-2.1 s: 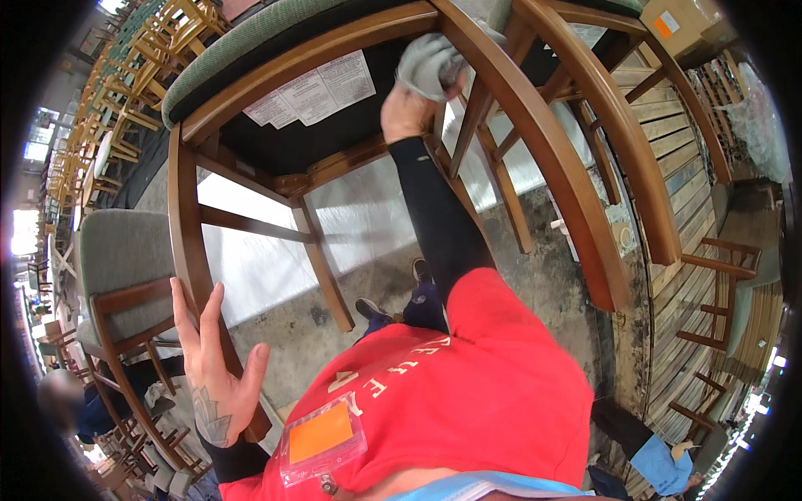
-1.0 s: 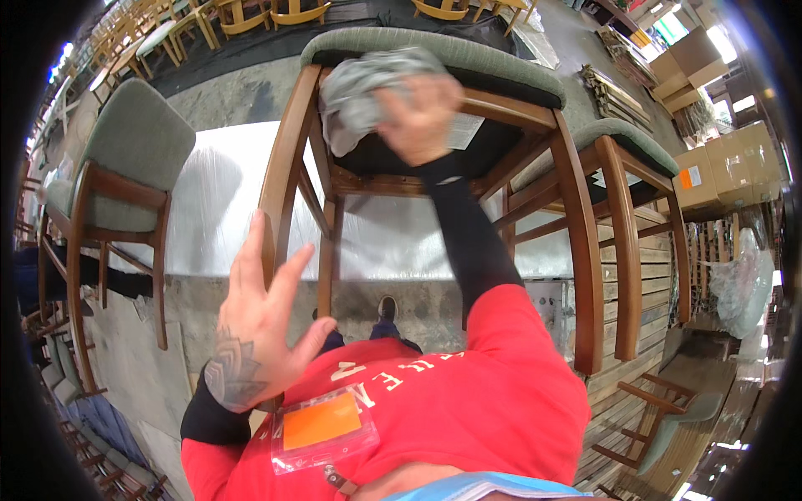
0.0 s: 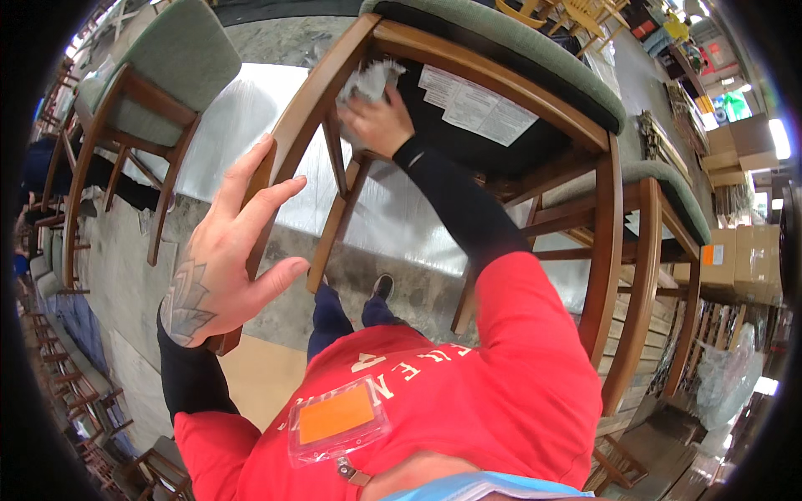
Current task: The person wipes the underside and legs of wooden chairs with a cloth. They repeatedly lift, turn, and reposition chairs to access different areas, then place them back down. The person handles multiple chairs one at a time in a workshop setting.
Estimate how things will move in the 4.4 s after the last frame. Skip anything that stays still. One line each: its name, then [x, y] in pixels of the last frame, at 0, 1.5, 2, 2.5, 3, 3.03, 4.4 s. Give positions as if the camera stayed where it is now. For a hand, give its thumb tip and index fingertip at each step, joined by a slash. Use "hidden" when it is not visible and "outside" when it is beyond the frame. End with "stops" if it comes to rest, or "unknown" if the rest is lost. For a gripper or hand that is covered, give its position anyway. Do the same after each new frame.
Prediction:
grey cleaning cloth: [367, 88] [420, 177] [430, 165] [477, 219] [476, 177] [493, 176] [525, 186]
left hand: [294, 261]/[297, 178] [282, 268]/[280, 190] [289, 265]/[286, 184] [287, 262]/[288, 184] [280, 277]/[291, 195] [280, 277]/[292, 194] [293, 270]/[294, 186]
right hand: [351, 124]/[339, 114] [434, 199]/[429, 189] [434, 179]/[444, 171] [486, 197]/[479, 190] [466, 189]/[483, 193] [476, 189]/[493, 190] [500, 187]/[523, 173]

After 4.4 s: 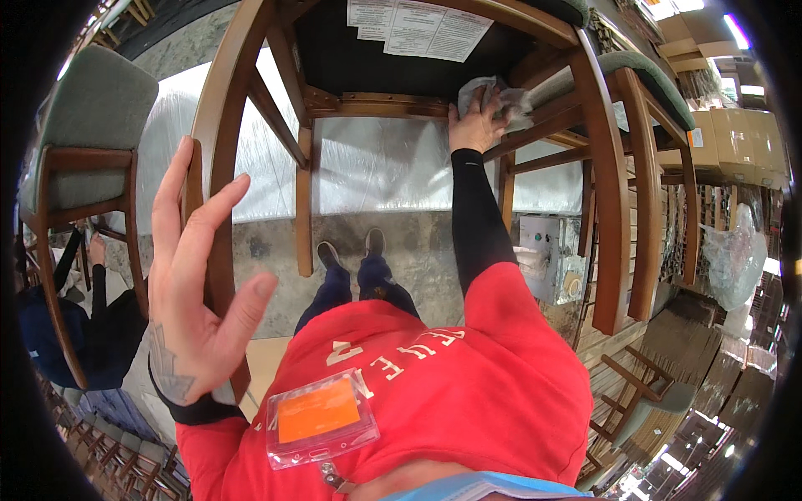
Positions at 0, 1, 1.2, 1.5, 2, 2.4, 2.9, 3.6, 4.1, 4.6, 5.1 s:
grey cleaning cloth: [489, 99] [450, 119] [452, 118] [451, 122] [449, 119] [439, 124] [350, 113] [346, 119] [356, 118] [385, 117] [322, 120]
left hand: [269, 278]/[236, 182] [262, 285]/[240, 198] [256, 286]/[237, 198] [254, 289]/[238, 196] [257, 288]/[239, 202] [257, 286]/[242, 202] [257, 278]/[236, 195] [243, 286]/[237, 199] [259, 279]/[244, 194] [269, 279]/[248, 187] [262, 279]/[249, 192]
right hand: [463, 107]/[482, 86] [444, 121]/[467, 103] [446, 126]/[475, 108] [452, 119]/[483, 117] [445, 115]/[469, 116] [442, 118]/[462, 119] [317, 115]/[333, 101] [341, 136]/[346, 112] [334, 132]/[348, 113] [371, 128]/[385, 112] [323, 121]/[331, 102]

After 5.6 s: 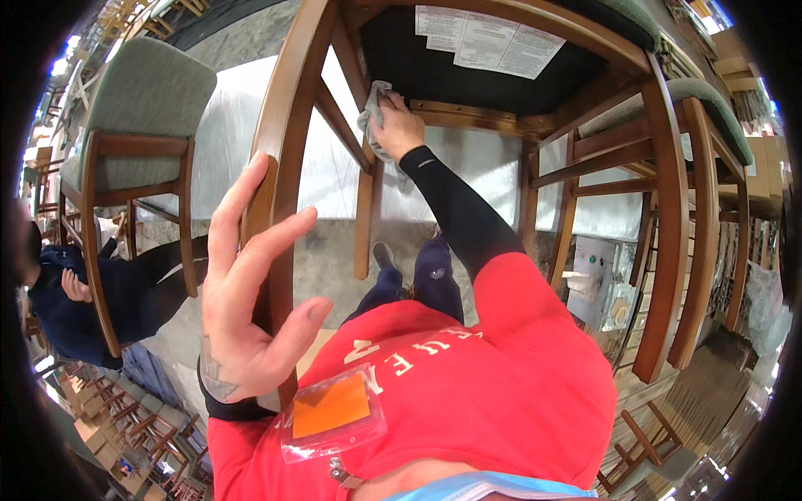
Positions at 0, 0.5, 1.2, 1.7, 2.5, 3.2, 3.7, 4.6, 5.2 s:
grey cleaning cloth: [377, 115] [388, 126] [356, 51] [379, 72] [379, 83] [568, 14] [376, 56] [356, 47] [370, 51]
left hand: [311, 309]/[306, 218] [309, 316]/[301, 226] [305, 297]/[299, 216] [316, 286]/[313, 211] [298, 296]/[287, 227] [307, 258]/[306, 193] [305, 260]/[303, 196] [303, 280]/[299, 208] [292, 278]/[294, 210]
right hand: [370, 118]/[378, 95] [385, 146]/[374, 130] [335, 66]/[356, 43] [352, 83]/[368, 62] [384, 99]/[397, 70] [535, 17]/[566, 1] [367, 85]/[368, 62] [338, 61]/[348, 30] [377, 35]/[390, 18]

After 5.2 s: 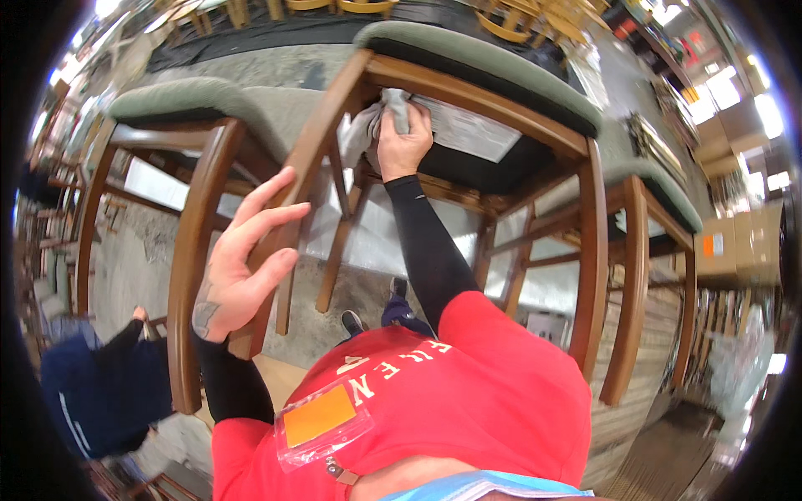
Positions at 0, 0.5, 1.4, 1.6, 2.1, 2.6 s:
grey cleaning cloth: [378, 120] [542, 173] [535, 167] [552, 186] [546, 170] [368, 160]
right hand: [387, 109]/[400, 98] [519, 161]/[553, 162] [530, 163]/[558, 157] [541, 186]/[570, 194] [567, 164]/[573, 167] [354, 185]/[356, 161]

